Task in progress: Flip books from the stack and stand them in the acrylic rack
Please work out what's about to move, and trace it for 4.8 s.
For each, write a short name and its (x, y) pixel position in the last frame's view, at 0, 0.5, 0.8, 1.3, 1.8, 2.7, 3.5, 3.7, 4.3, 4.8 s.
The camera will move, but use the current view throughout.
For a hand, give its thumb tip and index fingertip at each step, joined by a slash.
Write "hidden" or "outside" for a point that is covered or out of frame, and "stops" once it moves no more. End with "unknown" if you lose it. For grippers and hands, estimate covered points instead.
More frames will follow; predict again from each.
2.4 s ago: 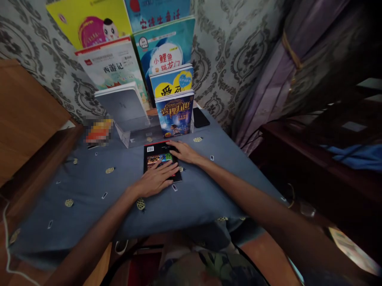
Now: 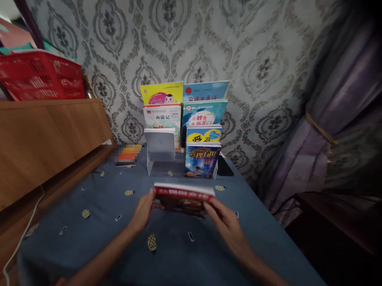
red and black folk culture book: (182, 200) (179, 185) (171, 175) (161, 132) (162, 138) (163, 141) (162, 146) stops
left hand: (151, 198)/(164, 197) (163, 175)/(169, 178) (158, 167)/(166, 171) (143, 131)/(151, 134) (145, 136)/(153, 139) (147, 129)/(150, 119) (147, 135)/(151, 124) (148, 135)/(150, 125) (148, 139)/(150, 134) (148, 140)/(148, 134)
right hand: (204, 206)/(196, 202) (193, 186)/(188, 186) (183, 174)/(180, 173) (174, 138)/(171, 135) (174, 141)/(171, 139) (176, 146)/(172, 144) (173, 151)/(173, 144) (173, 151)/(173, 143) (170, 150)/(174, 135) (171, 150)/(175, 134)

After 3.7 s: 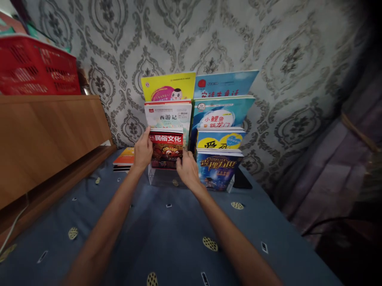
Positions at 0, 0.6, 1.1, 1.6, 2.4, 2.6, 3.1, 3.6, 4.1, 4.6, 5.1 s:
orange and yellow book: (125, 156) (125, 156) (125, 156) (125, 156) (125, 156) (125, 156) (127, 156) (128, 156) (128, 157) (121, 185) (123, 190)
left hand: (148, 139)/(151, 126) (149, 143)/(151, 137) (148, 144)/(149, 137) (148, 144)/(149, 137) (148, 126)/(148, 121) (141, 124)/(143, 120) (131, 169)/(126, 163) (135, 164)/(133, 162) (132, 164)/(132, 165) (125, 184)/(125, 182) (123, 177)/(123, 172)
right hand: (178, 157)/(178, 148) (175, 156)/(180, 139) (176, 156)/(182, 137) (176, 156)/(183, 137) (175, 151)/(183, 135) (176, 152)/(183, 133) (158, 219)/(152, 201) (157, 219)/(151, 202) (156, 219)/(151, 204) stops

